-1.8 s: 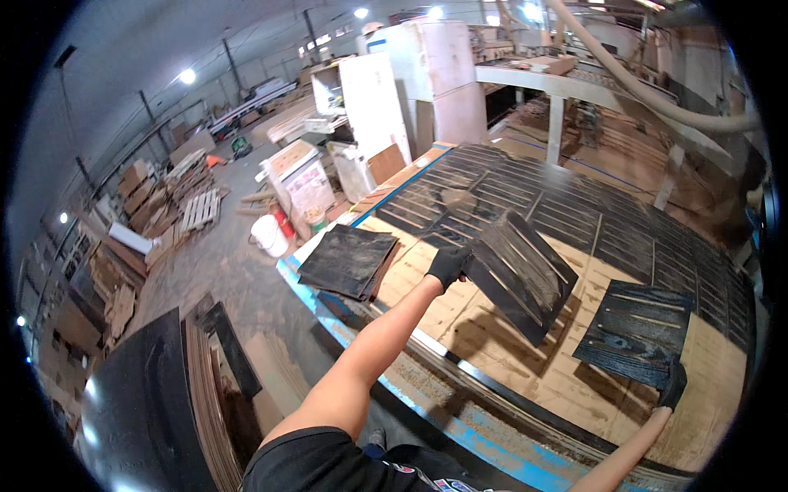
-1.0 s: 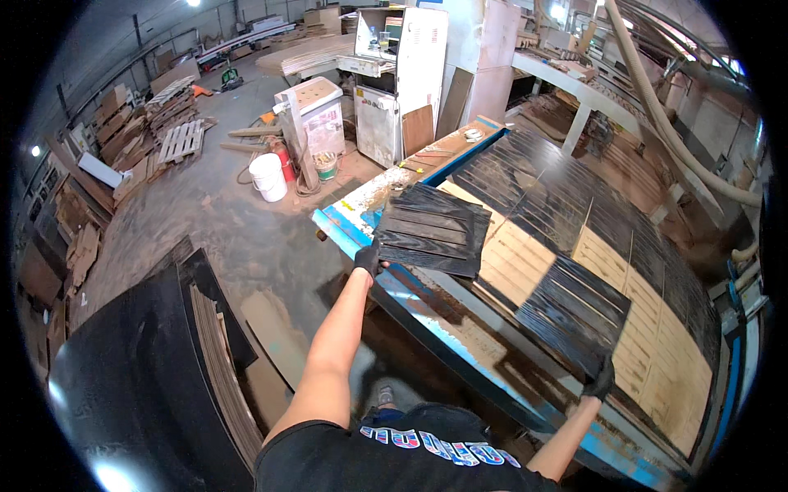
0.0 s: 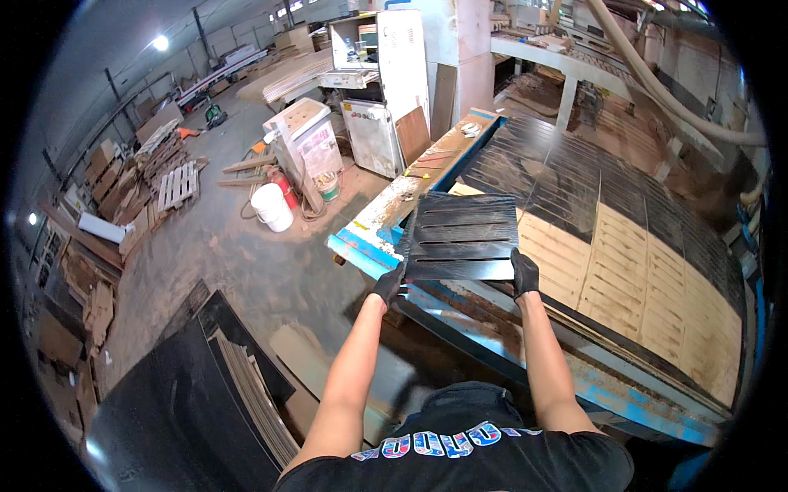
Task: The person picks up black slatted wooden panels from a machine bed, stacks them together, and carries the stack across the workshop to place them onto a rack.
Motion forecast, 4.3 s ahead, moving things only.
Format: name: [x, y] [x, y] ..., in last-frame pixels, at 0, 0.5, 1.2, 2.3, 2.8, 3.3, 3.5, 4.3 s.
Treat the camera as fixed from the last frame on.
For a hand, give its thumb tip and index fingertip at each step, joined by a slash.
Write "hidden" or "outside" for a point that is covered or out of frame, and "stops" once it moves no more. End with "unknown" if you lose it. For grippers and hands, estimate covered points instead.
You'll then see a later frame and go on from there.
stack of black slatted panels: [467, 233] [467, 233] [467, 233] [467, 233] [467, 233] [460, 235] [458, 235] [449, 238]
black slatted panel: [502, 176] [502, 176] [499, 172] [525, 152] [518, 151] [452, 215] [436, 223] hidden
black slatted panel: [564, 203] [564, 203] [560, 196] [578, 189] [596, 204] [520, 223] [499, 226] [444, 231]
left hand: [404, 262]/[410, 270] [357, 235]/[359, 238] [446, 186]/[446, 191] [503, 137]/[493, 141] [468, 150]/[468, 158] [380, 244]/[385, 251] [390, 254]/[394, 257] [412, 288]/[397, 259]
right hand: [514, 251]/[509, 258] [496, 258]/[500, 268] [575, 241]/[584, 243] [605, 205]/[605, 211] [630, 236]/[626, 238] [568, 253]/[562, 250] [549, 253]/[541, 255] [507, 268]/[516, 265]

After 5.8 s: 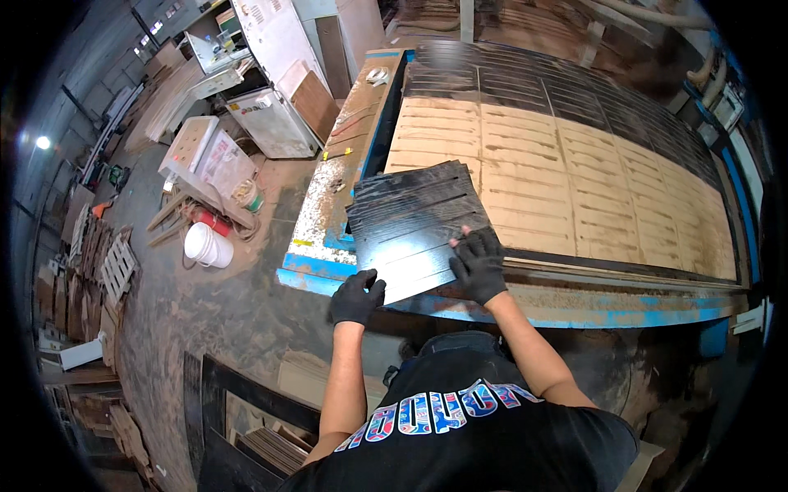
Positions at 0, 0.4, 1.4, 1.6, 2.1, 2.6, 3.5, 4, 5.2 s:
left hand: [384, 284]/[372, 273] [398, 302]/[366, 266] [388, 297]/[362, 270] [389, 296]/[361, 268] [387, 290]/[363, 264] [398, 285]/[367, 263] [399, 281]/[360, 262] [390, 274]/[368, 261] [370, 238]/[361, 233]
right hand: [455, 264]/[458, 240] [483, 245]/[495, 230] [483, 265]/[495, 237] [480, 262]/[496, 236] [483, 269]/[495, 240] [486, 262]/[499, 236] [483, 253]/[493, 240] [484, 254]/[494, 233] [461, 267]/[478, 244]

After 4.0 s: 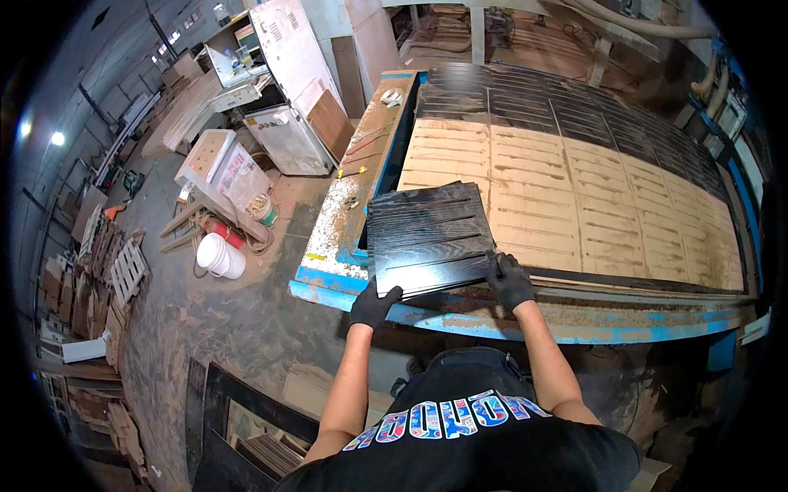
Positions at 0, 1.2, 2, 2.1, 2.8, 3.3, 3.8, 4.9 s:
stack of black slatted panels: [430, 240] [427, 239] [417, 244] [425, 240] [423, 236] [500, 175] [538, 198] [539, 217]
left hand: [400, 289]/[379, 276] [382, 254]/[373, 250] [371, 250]/[367, 255] [372, 240]/[371, 248] [370, 243]/[374, 244] [459, 216]/[451, 198] [494, 232]/[474, 194] [506, 227]/[472, 189]
right hand: [492, 270]/[501, 251] [469, 284]/[486, 262] [470, 270]/[474, 263] [481, 256]/[472, 262] [468, 225]/[460, 235] [558, 201]/[556, 181] [571, 230]/[571, 216] [580, 237]/[581, 220]

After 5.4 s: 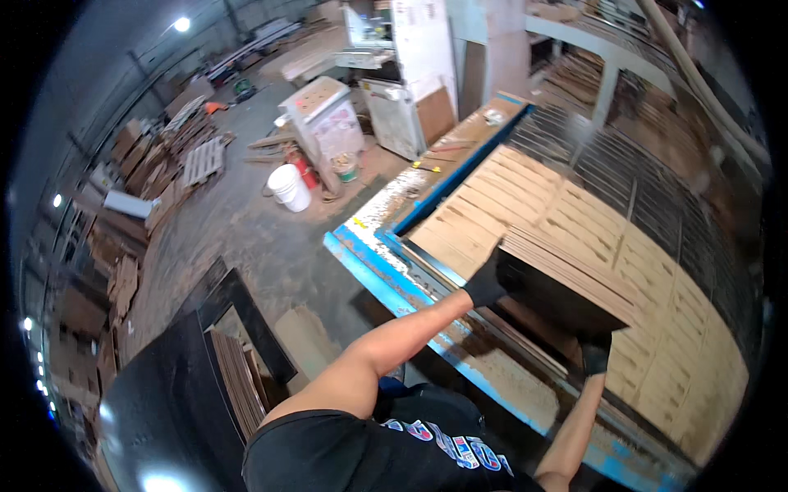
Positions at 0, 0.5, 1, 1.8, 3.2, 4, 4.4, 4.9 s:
stack of black slatted panels: [563, 285] [555, 287] [555, 281] [547, 281] [554, 287] [401, 245] [287, 261] [243, 253]
left hand: [524, 285]/[512, 239] [519, 285]/[501, 240] [517, 280]/[506, 244] [509, 281]/[501, 252] [507, 285]/[505, 249] [351, 264]/[337, 237] [261, 278]/[261, 279] [230, 274]/[234, 278]
right hand: [589, 329]/[594, 315] [571, 325]/[591, 310] [581, 323]/[594, 311] [571, 322]/[584, 309] [574, 325]/[588, 311] [457, 272]/[468, 248] [314, 241]/[320, 236] [254, 229]/[267, 224]

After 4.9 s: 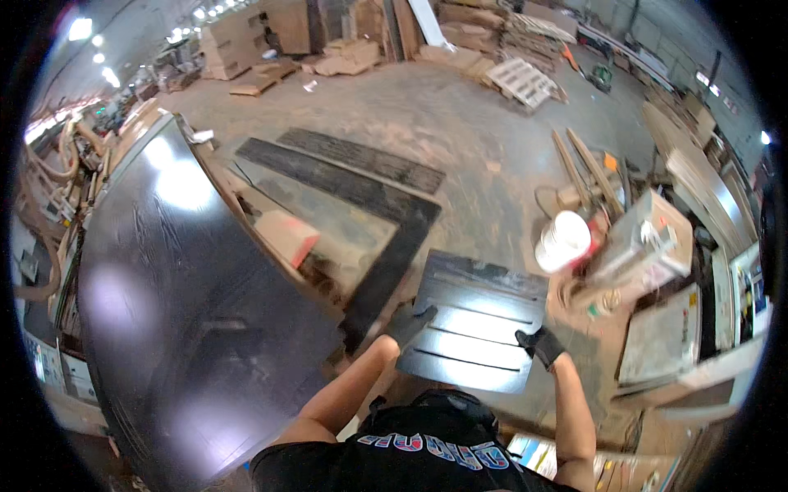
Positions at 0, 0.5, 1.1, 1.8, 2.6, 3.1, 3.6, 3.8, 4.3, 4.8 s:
stack of black slatted panels: [474, 322] [452, 226] [449, 146] [415, 119] [370, 86] [335, 81] [305, 75] [294, 78] [275, 70] [259, 65]
left hand: [435, 314]/[431, 308] [412, 231]/[413, 231] [420, 151]/[417, 154] [400, 131]/[396, 135] [359, 96]/[355, 100] [330, 80]/[323, 90] [295, 87]/[293, 93] [283, 87]/[281, 93] [267, 73]/[266, 79] [248, 70]/[248, 74]
right hand: [516, 334]/[528, 348] [491, 217]/[487, 218] [480, 136]/[476, 141] [434, 107]/[431, 113] [383, 76]/[381, 81] [339, 73]/[341, 80] [310, 61]/[311, 68] [301, 65]/[301, 72] [281, 62]/[282, 68] [266, 57]/[268, 62]

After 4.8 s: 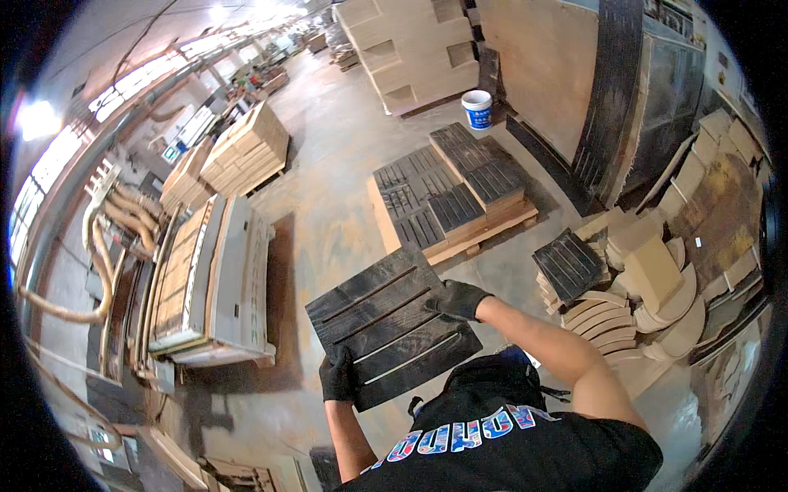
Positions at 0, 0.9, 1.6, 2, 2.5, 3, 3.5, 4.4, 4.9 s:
stack of black slatted panels: [392, 327] [410, 214] [454, 268] [477, 262] [464, 260] [461, 262] [470, 258] [465, 249] [465, 244]
left hand: [344, 349]/[348, 349] [379, 211]/[378, 212] [448, 245]/[450, 241] [461, 241]/[463, 238] [457, 234]/[458, 231] [452, 245]/[453, 239] [460, 244]/[460, 243] [458, 238]/[456, 238] [458, 225]/[455, 221]
right hand: [426, 305]/[435, 300] [441, 213]/[455, 210] [470, 292]/[468, 293] [477, 293]/[478, 291] [476, 294]/[477, 296] [469, 286]/[468, 287] [477, 276]/[477, 276] [468, 264]/[472, 265] [469, 262]/[471, 263]

